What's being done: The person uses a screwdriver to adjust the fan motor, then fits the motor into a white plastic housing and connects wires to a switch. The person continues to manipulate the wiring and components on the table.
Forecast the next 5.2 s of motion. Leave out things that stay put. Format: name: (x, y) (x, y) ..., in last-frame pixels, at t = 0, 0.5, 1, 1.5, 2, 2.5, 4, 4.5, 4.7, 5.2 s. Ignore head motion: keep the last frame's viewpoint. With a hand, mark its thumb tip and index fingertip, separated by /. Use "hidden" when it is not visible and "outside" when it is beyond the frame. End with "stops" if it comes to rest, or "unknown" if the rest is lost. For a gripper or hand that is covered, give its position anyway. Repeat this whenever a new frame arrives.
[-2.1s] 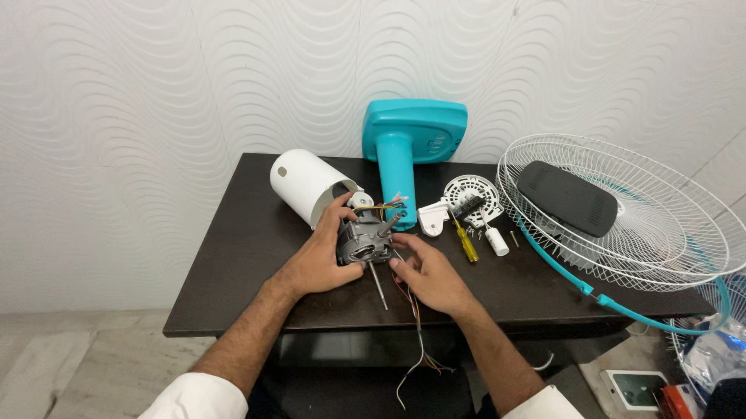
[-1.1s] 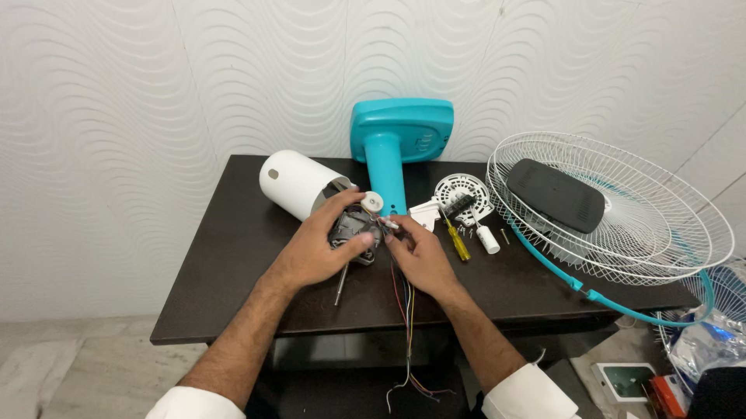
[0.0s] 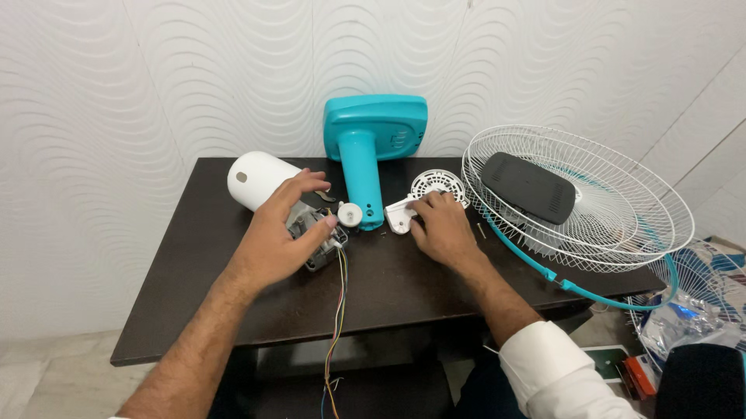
grey metal fan motor with wires: (317, 236) (317, 242) (317, 242) (317, 242) (317, 242) (317, 242) (326, 251) (318, 252) stops
white plastic motor housing: (263, 180) (263, 180) (281, 191) (264, 198) (270, 194) (262, 187) (234, 201) stops
curved metal link arm: (325, 196) (325, 196) (325, 196) (325, 196) (320, 194) hidden (375, 231) (375, 223) (378, 213) (362, 246)
white plastic pivot bracket: (400, 216) (399, 233) (395, 236) (389, 243) stops
left hand: (333, 224)/(329, 189) (325, 212)/(323, 203) (296, 199)/(291, 174) (257, 216)/(271, 192) (266, 221)/(281, 194) (271, 216)/(281, 190) (356, 245)/(344, 222) (329, 238)/(339, 221) (340, 214)/(346, 201) (352, 213)/(359, 209)
right hand: (415, 225)/(412, 206) (406, 228)/(406, 216) (380, 215)/(376, 204) (342, 196)/(340, 190) (325, 203)/(335, 194) (323, 211)/(327, 202) (400, 209)/(402, 207) (403, 218)/(409, 215) (406, 216)/(413, 212) (379, 268)/(382, 262)

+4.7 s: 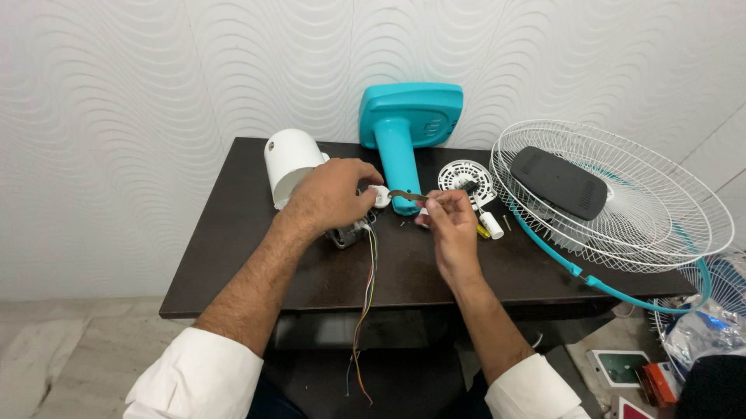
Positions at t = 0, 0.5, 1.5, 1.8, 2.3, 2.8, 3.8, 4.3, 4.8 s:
curved metal link arm: (409, 196) (394, 224) (390, 223) (385, 224) (383, 227) (390, 226) (390, 232) stops
left hand: (372, 195)/(378, 184) (382, 195)/(389, 192) (370, 186)/(373, 183) (361, 196)/(373, 194) (359, 202)/(375, 202) (357, 200)/(376, 202) (381, 217)/(377, 207) (368, 205)/(375, 202) (368, 209)/(375, 208)
right hand: (432, 203)/(439, 199) (404, 249)/(408, 242) (397, 240)/(392, 238) (391, 236)/(385, 242) (388, 236)/(383, 245) (396, 237)/(405, 241) (385, 243)/(397, 240) stops

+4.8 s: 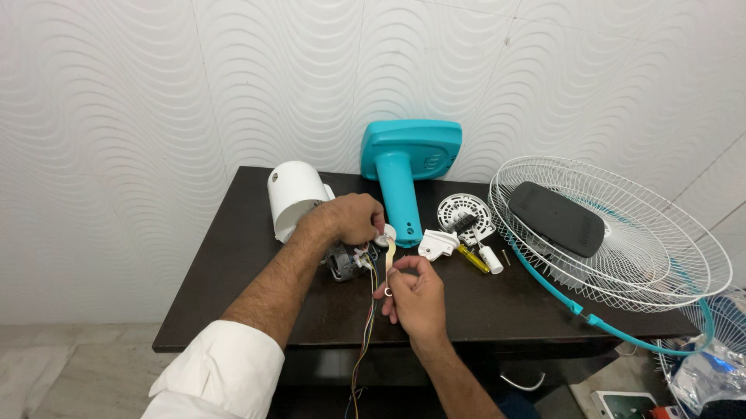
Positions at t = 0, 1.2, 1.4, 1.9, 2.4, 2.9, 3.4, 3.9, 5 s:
curved metal link arm: (389, 263) (402, 250) (406, 251) (381, 269) (388, 270) (374, 264) (378, 261) (380, 262) (387, 260)
left hand: (369, 236)/(376, 235) (390, 289)/(384, 294) (391, 290)/(388, 296) (382, 273)/(387, 283) (370, 276)/(367, 280) (369, 233)/(363, 215) (362, 275)/(373, 238) (371, 263)/(376, 236) (385, 244)/(376, 239)
right hand: (390, 271)/(394, 267) (393, 267)/(392, 259) (404, 266)/(404, 259) (391, 287)/(384, 263) (389, 273)/(385, 276) (378, 266)/(373, 270) (382, 262)/(376, 269) (384, 261)/(379, 269) (390, 264)/(386, 275)

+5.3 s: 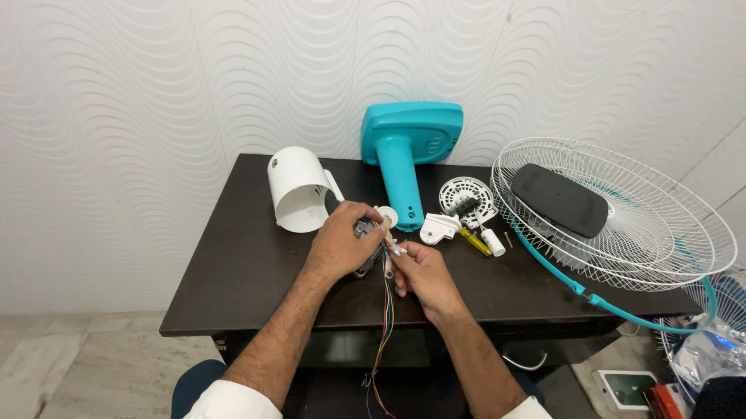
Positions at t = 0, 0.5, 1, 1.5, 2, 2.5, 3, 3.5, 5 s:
curved metal link arm: (388, 246) (403, 240) (401, 241) (387, 241) (396, 247) (393, 247) (400, 255) (406, 255) (394, 249)
small metal screw: (406, 242) (406, 242) (406, 242) (406, 242) (406, 242) (406, 242) (412, 245) (417, 237) (390, 220)
left hand: (383, 229)/(376, 222) (376, 227)/(375, 221) (379, 243)/(369, 194) (392, 264)/(394, 284) (395, 271)/(390, 288) (394, 272)/(390, 287) (399, 281)/(391, 292) (404, 283)/(393, 292) (347, 208)/(346, 208)
right hand: (391, 248)/(388, 259) (406, 251)/(409, 246) (406, 247)/(399, 245) (395, 252)/(389, 252) (486, 236)/(485, 230) (426, 250)/(420, 240) (413, 246)/(417, 240) (420, 243)/(422, 243) (391, 217)/(404, 228)

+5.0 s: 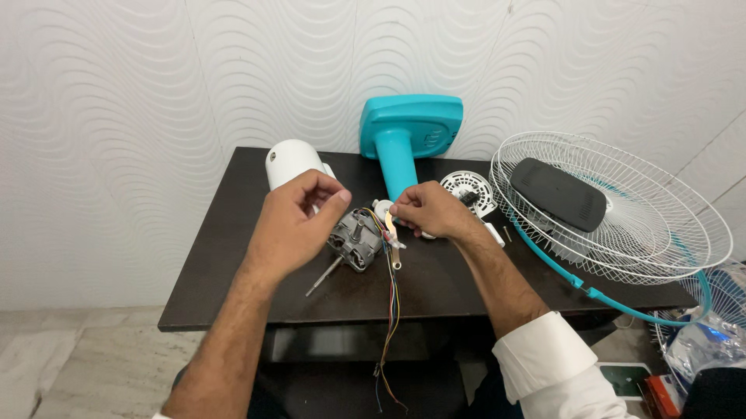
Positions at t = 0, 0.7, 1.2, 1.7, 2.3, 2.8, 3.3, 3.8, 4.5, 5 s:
grey metal fan motor with wires: (357, 239) (363, 243) (362, 243) (363, 242) (363, 243) (360, 243) (358, 243) (356, 239) (353, 249) (354, 257)
curved metal link arm: (393, 241) (393, 239) (393, 240) (393, 238) (396, 240) (395, 237) (394, 240) (395, 238) (390, 251) (389, 257)
yellow-handled screwdriver: (482, 234) (482, 234) (482, 234) (482, 234) (482, 234) (482, 234) (482, 234) (478, 233) (474, 231) (441, 213)
left hand: (346, 199)/(344, 199) (377, 216)/(387, 204) (379, 217)/(387, 209) (379, 217)/(391, 208) (389, 213)/(389, 208) (389, 210)/(390, 205) (387, 212)/(385, 209) (384, 207)/(378, 206) (382, 219)/(377, 216) (385, 226)/(380, 224)
right hand: (390, 209)/(403, 221) (395, 206)/(402, 216) (391, 208)/(400, 221) (392, 205)/(406, 217) (395, 207)/(403, 222) (391, 205)/(396, 226) (393, 206)/(400, 221) (443, 199)/(452, 205) (473, 239)/(487, 239) (442, 212)/(439, 202)

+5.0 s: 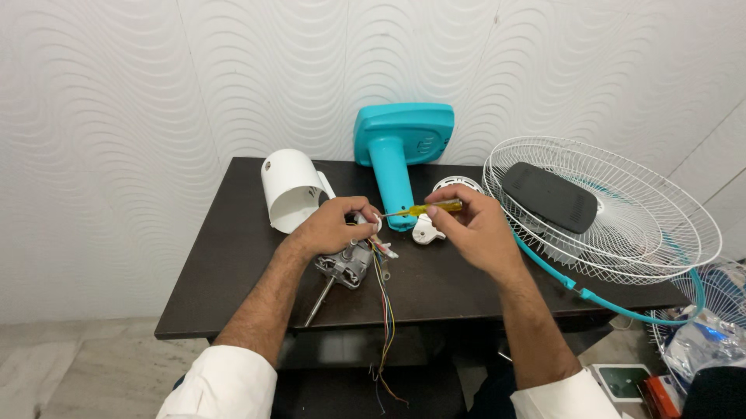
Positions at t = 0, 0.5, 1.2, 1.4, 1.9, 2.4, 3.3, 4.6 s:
yellow-handled screwdriver: (422, 209) (411, 209) (392, 206) (393, 204) (392, 202) (395, 203) (392, 204) (389, 239)
left hand: (376, 228)/(372, 227) (374, 230)/(372, 228) (374, 229)/(377, 224) (375, 228)/(378, 223) (376, 228)/(377, 223) (374, 226)/(375, 220) (367, 218)/(378, 215) (353, 193)/(364, 195)
right hand: (431, 212)/(428, 203) (412, 208)/(416, 204) (392, 198)/(409, 194) (391, 202)/(404, 188) (391, 202)/(400, 185) (398, 203)/(406, 184) (386, 197)/(397, 189) (409, 259)/(397, 246)

